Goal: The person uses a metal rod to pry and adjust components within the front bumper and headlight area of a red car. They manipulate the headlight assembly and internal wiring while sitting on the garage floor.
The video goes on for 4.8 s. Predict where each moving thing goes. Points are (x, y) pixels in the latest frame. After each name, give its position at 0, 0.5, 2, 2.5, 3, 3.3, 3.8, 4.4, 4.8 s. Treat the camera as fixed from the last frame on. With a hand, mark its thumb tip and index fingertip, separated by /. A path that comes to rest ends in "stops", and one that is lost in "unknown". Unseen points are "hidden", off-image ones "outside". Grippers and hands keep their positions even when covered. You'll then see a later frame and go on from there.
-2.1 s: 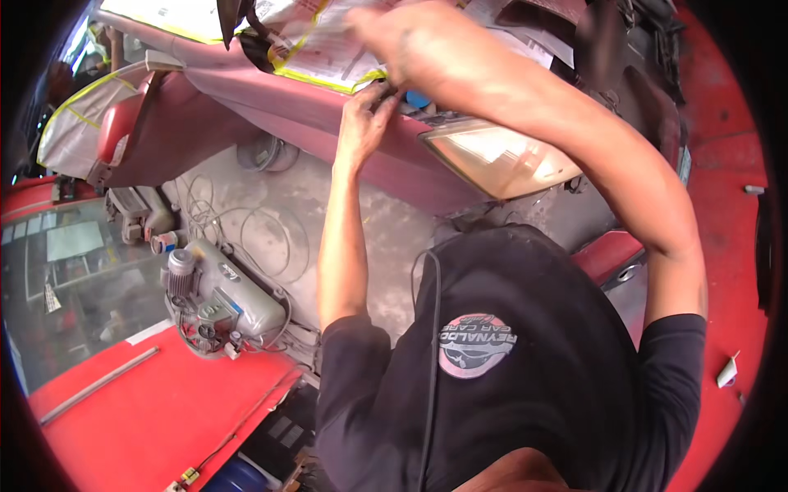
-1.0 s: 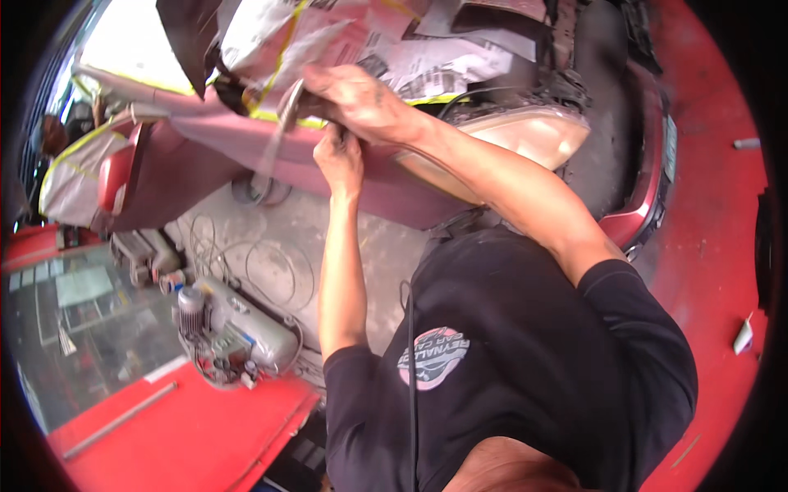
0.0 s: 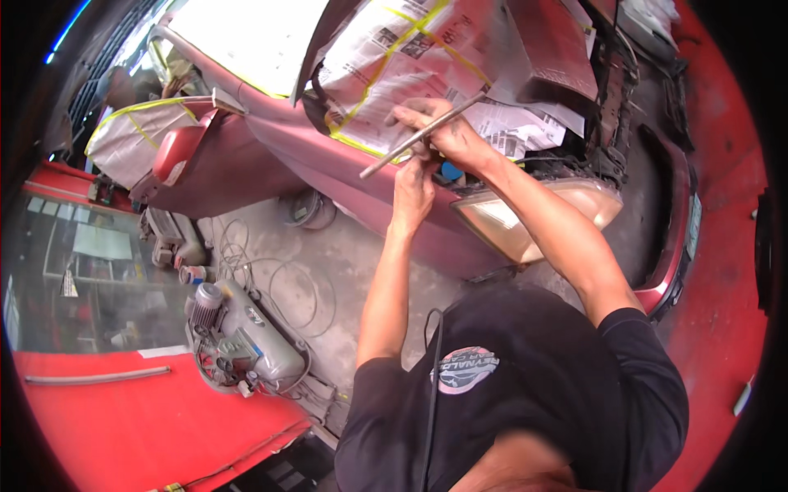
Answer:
metal T-handle socket wrench: (422, 135) (427, 137) (402, 127) (458, 135) (618, 273) (575, 350) (530, 387) (488, 363) (501, 323)
left hand: (432, 164)/(434, 159) (432, 161)/(432, 153) (430, 162)/(423, 158) (431, 168)/(429, 164) (447, 204)/(448, 203) (475, 319)/(480, 323) (445, 398)/(441, 387) (423, 395)/(418, 395) (499, 297)/(501, 280)
right hand: (401, 111)/(398, 130) (424, 140)/(416, 132) (411, 146)/(408, 127) (460, 124)/(459, 120) (630, 266)/(621, 262) (586, 353)/(575, 338) (526, 395)/(520, 399) (490, 393)/(484, 383) (491, 360)/(487, 348)

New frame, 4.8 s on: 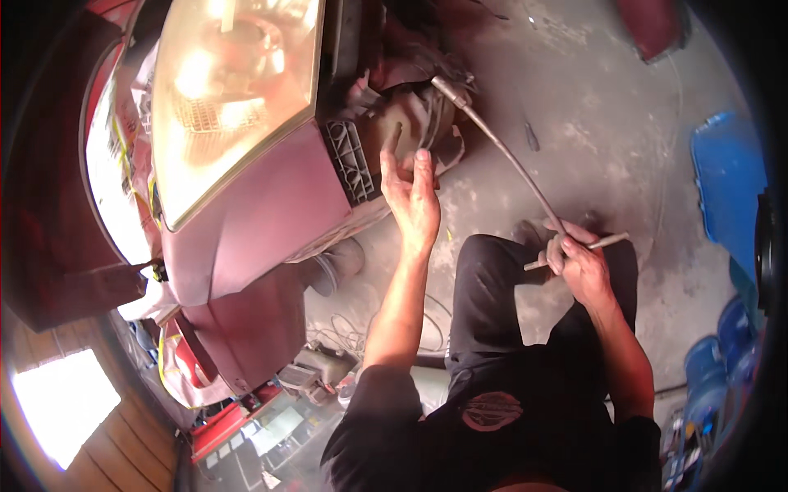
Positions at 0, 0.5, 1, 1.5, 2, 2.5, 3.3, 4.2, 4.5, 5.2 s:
metal T-handle socket wrench: (513, 164) (467, 121) (442, 144) (433, 148) (421, 165) (460, 138) (434, 149) (426, 192) (420, 200) (442, 184)
left hand: (429, 150)/(407, 129) (389, 163)/(383, 150) (336, 164)/(330, 157) (345, 164)/(343, 160) (342, 171)/(338, 164) (340, 155)/(329, 156) (339, 154)/(335, 149) (417, 183)/(445, 180) (410, 185)/(439, 181) (411, 167)/(438, 176)
right hand: (567, 235)/(544, 221) (536, 172)/(512, 159) (495, 190)/(483, 170) (482, 204)/(473, 175) (470, 221)/(460, 190) (502, 201)/(494, 176) (486, 199)/(477, 171) (453, 246)/(434, 191) (440, 253)/(424, 202) (480, 292)/(487, 256)

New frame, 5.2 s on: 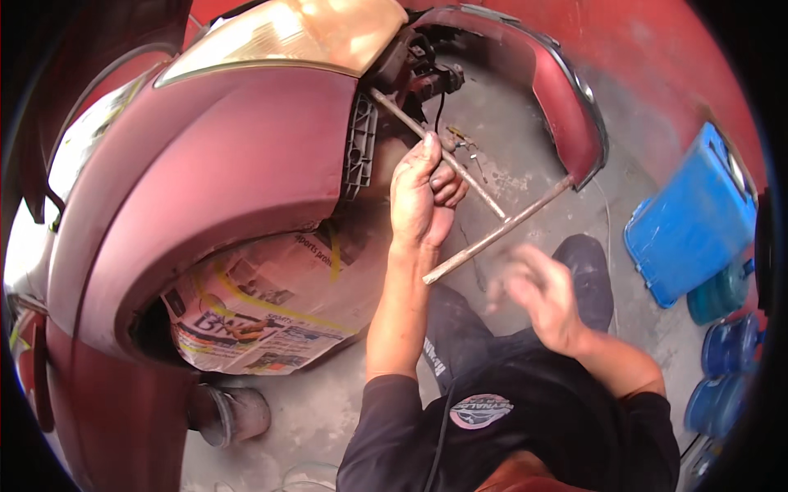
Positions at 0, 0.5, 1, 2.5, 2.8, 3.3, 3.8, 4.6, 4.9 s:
metal T-handle socket wrench: (449, 160) (427, 165) (433, 175) (419, 170) (433, 176) (423, 174) (438, 163) (412, 168) (391, 187)
left hand: (425, 133)/(447, 148) (400, 139)/(424, 150) (390, 138)/(414, 145) (388, 157)/(408, 157) (410, 149)/(435, 166) (388, 174)/(417, 176) (385, 171)/(413, 167) (402, 178)/(419, 177) (399, 199)/(402, 214)
right hand: (510, 279)/(507, 227) (464, 236)/(452, 212) (456, 254)/(473, 168) (452, 265)/(436, 234) (508, 269)/(520, 243) (456, 261)/(444, 227) (466, 245)/(477, 175) (458, 274)/(435, 234) (472, 303)/(435, 280)

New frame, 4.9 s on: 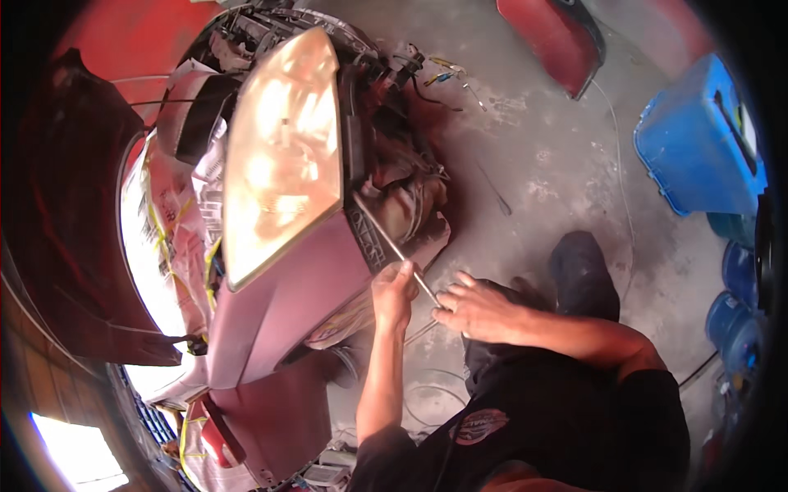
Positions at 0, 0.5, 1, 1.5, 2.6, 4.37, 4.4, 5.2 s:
metal T-handle socket wrench: (400, 256) (401, 244) (415, 240) (408, 243) (400, 257) (455, 239) (459, 239) (454, 255)
left hand: (407, 262)/(412, 269) (414, 255)/(418, 265) (421, 239)/(419, 248) (412, 239)/(418, 245) (375, 240)/(379, 240) (344, 217)/(346, 222) (344, 216)/(348, 219) (323, 227)/(328, 224)
right hand: (456, 321)/(437, 311) (430, 280)/(439, 281) (443, 281)/(458, 273) (436, 289)/(448, 284) (429, 285)/(435, 282) (484, 264)/(488, 269) (482, 259)/(485, 266) (460, 281)/(460, 288)

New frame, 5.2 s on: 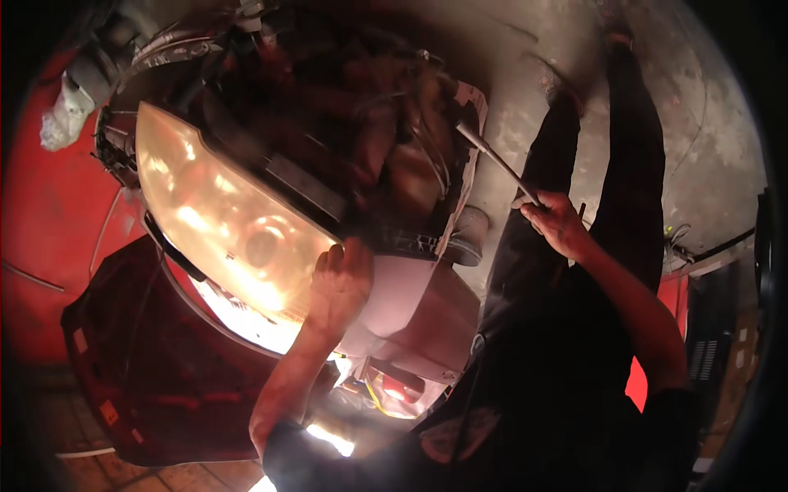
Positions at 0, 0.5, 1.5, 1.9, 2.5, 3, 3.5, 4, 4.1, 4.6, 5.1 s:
metal T-handle socket wrench: (507, 170) (493, 120) hidden hidden outside outside hidden hidden hidden outside outside
left hand: (356, 266)/(358, 262) (370, 257)/(374, 241) (340, 50)/(342, 51) (247, 45)/(269, 43) (262, 51)/(281, 51) (244, 88)/(257, 76) outside unknown
right hand: (528, 202)/(531, 210) (526, 174)/(524, 164) unknown

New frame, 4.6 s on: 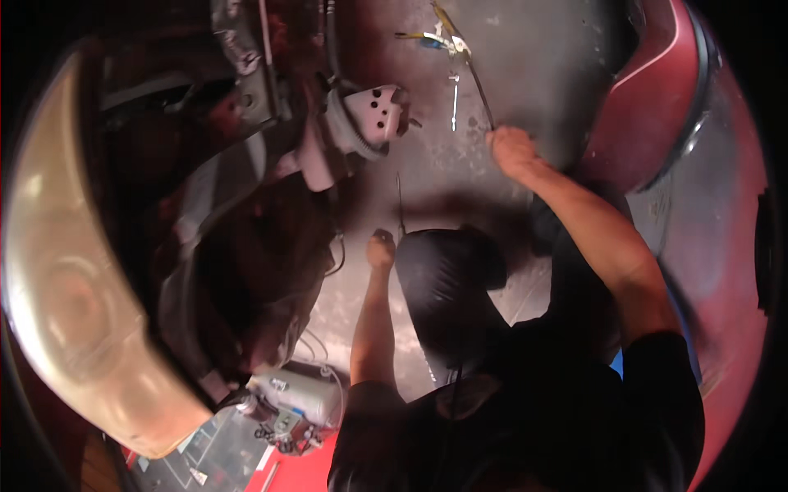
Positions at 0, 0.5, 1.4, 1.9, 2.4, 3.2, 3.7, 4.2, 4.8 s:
long screwdriver: (401, 212) hidden hidden (389, 121) (390, 118) (382, 145) (374, 151) (393, 139) (391, 147)
left hand: (391, 233)/(388, 234) (406, 224)/(404, 227) (430, 215)/(419, 207) (283, 134)/(289, 135) (281, 129)/(294, 126) (300, 127)/(312, 133) (298, 129)/(300, 96) (304, 125)/(307, 93) (303, 126)/(297, 86)
right hand: (493, 140)/(495, 142) (486, 143)/(487, 142) (471, 237)/(465, 197) (480, 205)/(451, 171) (480, 202)/(453, 160) (429, 240)/(409, 198) (410, 250)/(394, 206) (432, 238)/(413, 198) (422, 247)/(401, 203)

